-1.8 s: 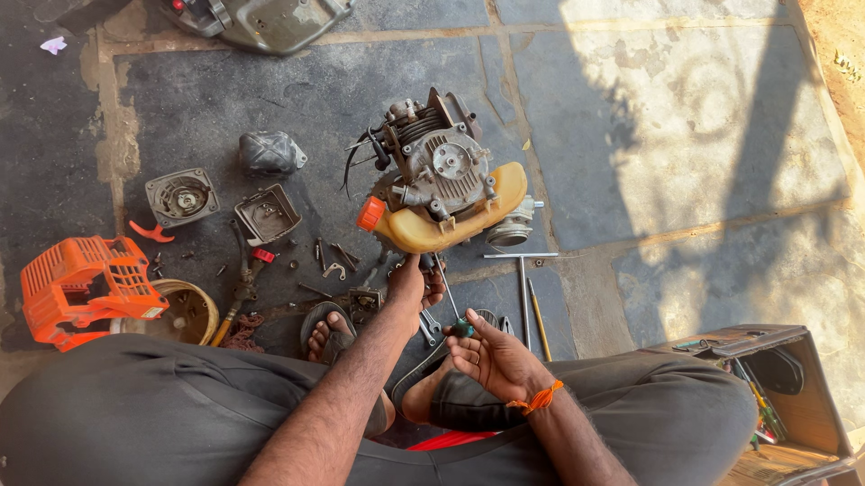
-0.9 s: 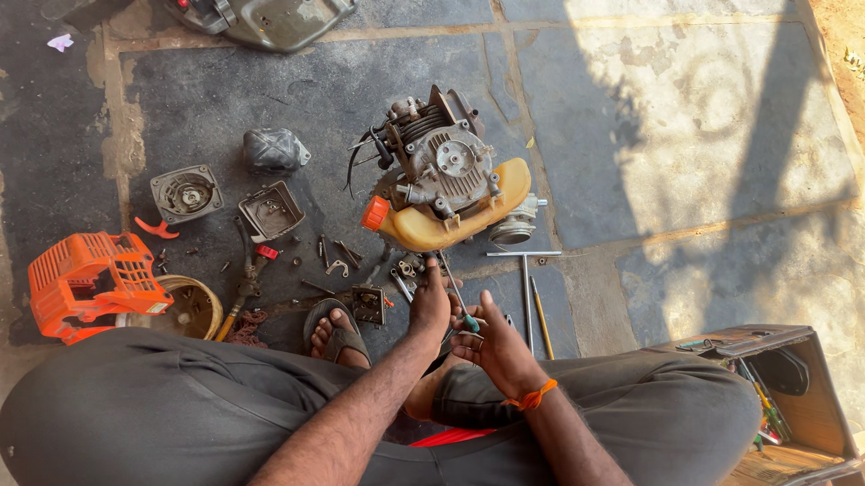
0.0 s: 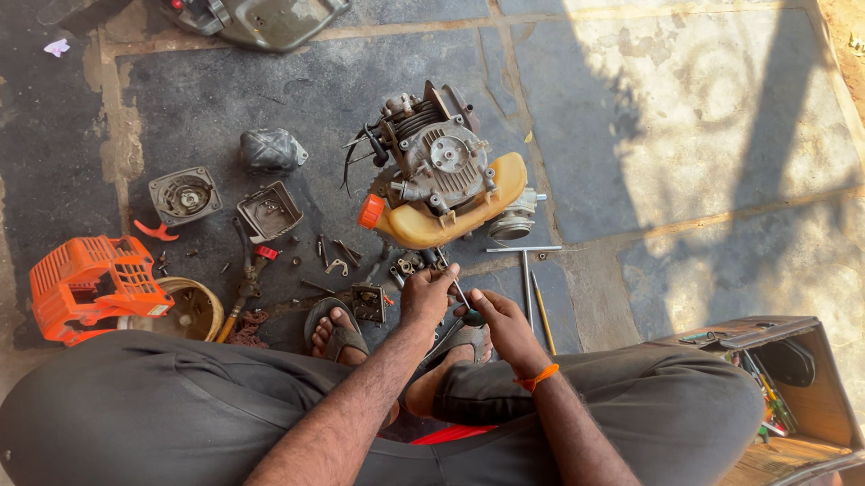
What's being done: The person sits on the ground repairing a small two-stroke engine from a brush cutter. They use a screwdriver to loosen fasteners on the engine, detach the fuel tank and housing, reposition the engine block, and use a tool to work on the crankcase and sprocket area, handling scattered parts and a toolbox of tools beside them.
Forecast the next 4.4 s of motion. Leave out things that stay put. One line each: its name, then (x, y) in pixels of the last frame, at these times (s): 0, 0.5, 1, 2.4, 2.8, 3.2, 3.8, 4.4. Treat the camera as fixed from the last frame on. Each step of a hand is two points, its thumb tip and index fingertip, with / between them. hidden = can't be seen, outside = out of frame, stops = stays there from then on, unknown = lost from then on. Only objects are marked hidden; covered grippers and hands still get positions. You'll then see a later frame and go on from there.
teal-handled screwdriver: (462, 297) (471, 288) (423, 324) stops
left hand: (456, 267)/(454, 284) (438, 254)/(434, 265) (416, 251)/(421, 262) (407, 253)/(414, 263) stops
right hand: (476, 295)/(459, 301) (475, 300)/(469, 301) (432, 270)/(437, 270) (423, 249)/(422, 249) stops

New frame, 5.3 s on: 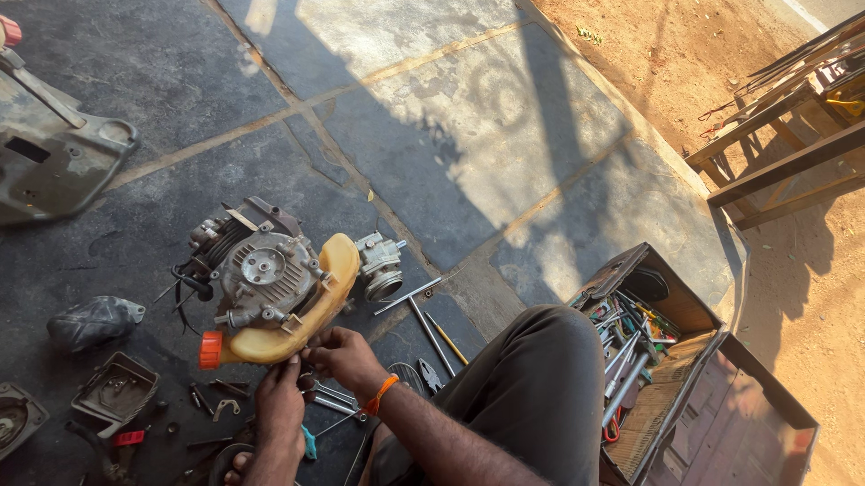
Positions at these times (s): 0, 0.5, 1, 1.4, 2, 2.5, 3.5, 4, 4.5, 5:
left hand: (292, 359)/(305, 357) (297, 355)/(311, 354) (306, 353)/(321, 349) stops
right hand: (303, 352)/(306, 349) (310, 346)/(310, 344) (323, 341)/(322, 343) (320, 343)/(323, 342) (320, 343)/(325, 342) (318, 344)/(325, 343) (318, 343)/(324, 341) (319, 344)/(320, 342) stops

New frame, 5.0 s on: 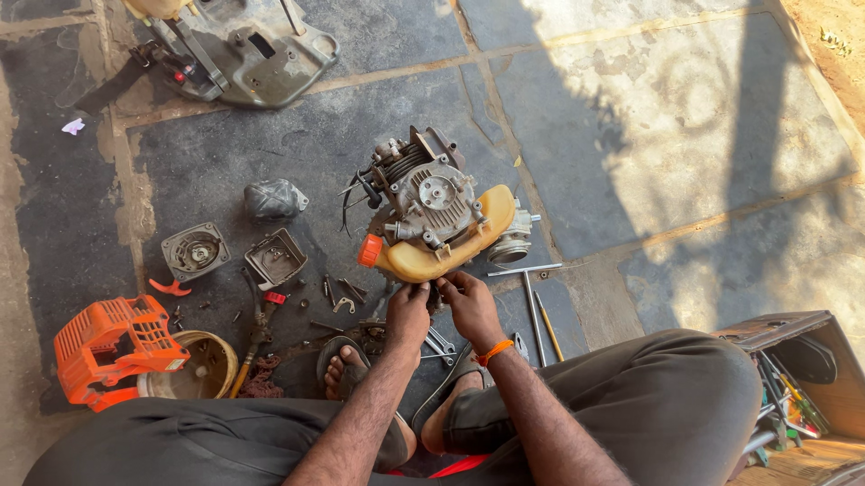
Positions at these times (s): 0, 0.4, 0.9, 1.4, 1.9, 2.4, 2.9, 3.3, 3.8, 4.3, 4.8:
left hand: (423, 283)/(434, 285) (424, 281)/(437, 287) (425, 281)/(438, 287) (425, 281)/(438, 286) (425, 281)/(438, 287) (422, 283)/(433, 285) (422, 284)/(434, 285) (424, 282)/(435, 285) (424, 282)/(435, 283) (418, 284)/(430, 283) (407, 283)/(416, 285)
right hand: (440, 282)/(439, 281) (437, 281)/(437, 282) (435, 280)/(438, 282) (437, 284)/(440, 284) (439, 277)/(439, 284) (434, 281)/(439, 282) (437, 280)/(438, 281) (434, 282)/(440, 281) (438, 282)/(439, 282) (434, 282)/(432, 281) (419, 278)/(424, 281)

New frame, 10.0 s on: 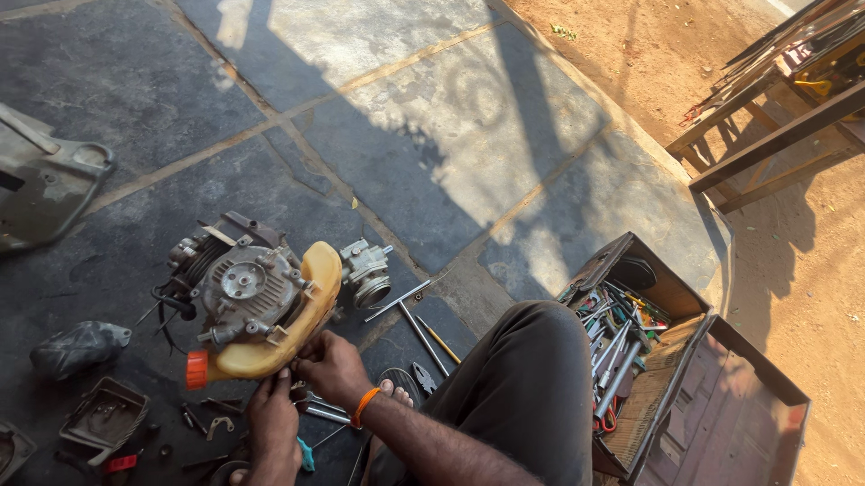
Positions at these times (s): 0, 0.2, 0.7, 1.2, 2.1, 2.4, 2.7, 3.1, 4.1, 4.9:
left hand: (286, 369)/(297, 363) (292, 366)/(306, 357) (302, 359)/(317, 356) stops
right hand: (297, 365)/(307, 355) (304, 356)/(313, 353) (316, 350)/(319, 353) (320, 352)/(321, 354) (320, 352)/(321, 356) (313, 355)/(321, 353) stops

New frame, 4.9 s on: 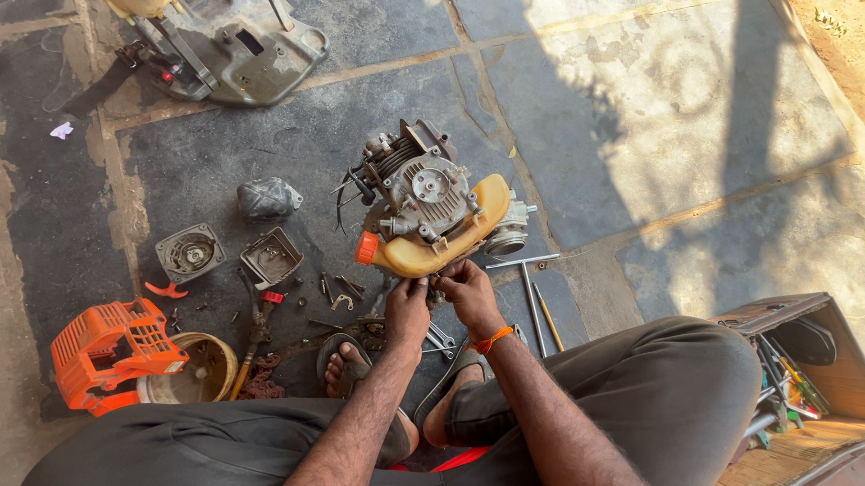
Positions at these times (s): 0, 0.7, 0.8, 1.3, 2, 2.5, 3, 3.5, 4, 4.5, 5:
small flat brown metal plate: hidden hidden hidden hidden hidden hidden (462, 277) (450, 306) stops
left hand: (423, 280)/(433, 279) (424, 278)/(435, 279) (423, 279)/(434, 280) (424, 279)/(434, 280) (425, 280)/(435, 280) (427, 281)/(433, 281) (431, 291)/(429, 292) (435, 309)/(444, 322) (434, 309)/(439, 325) (402, 286)/(400, 293) (328, 300)/(325, 296)
right hand: (434, 280)/(443, 278) (434, 279)/(442, 279) (435, 278)/(440, 281) (432, 278)/(439, 282) (434, 280)/(443, 278) (439, 281)/(440, 283) (445, 290)/(444, 295) (456, 313)/(464, 315) (462, 305)/(461, 312) (448, 307)/(455, 312) (460, 303)/(468, 306)

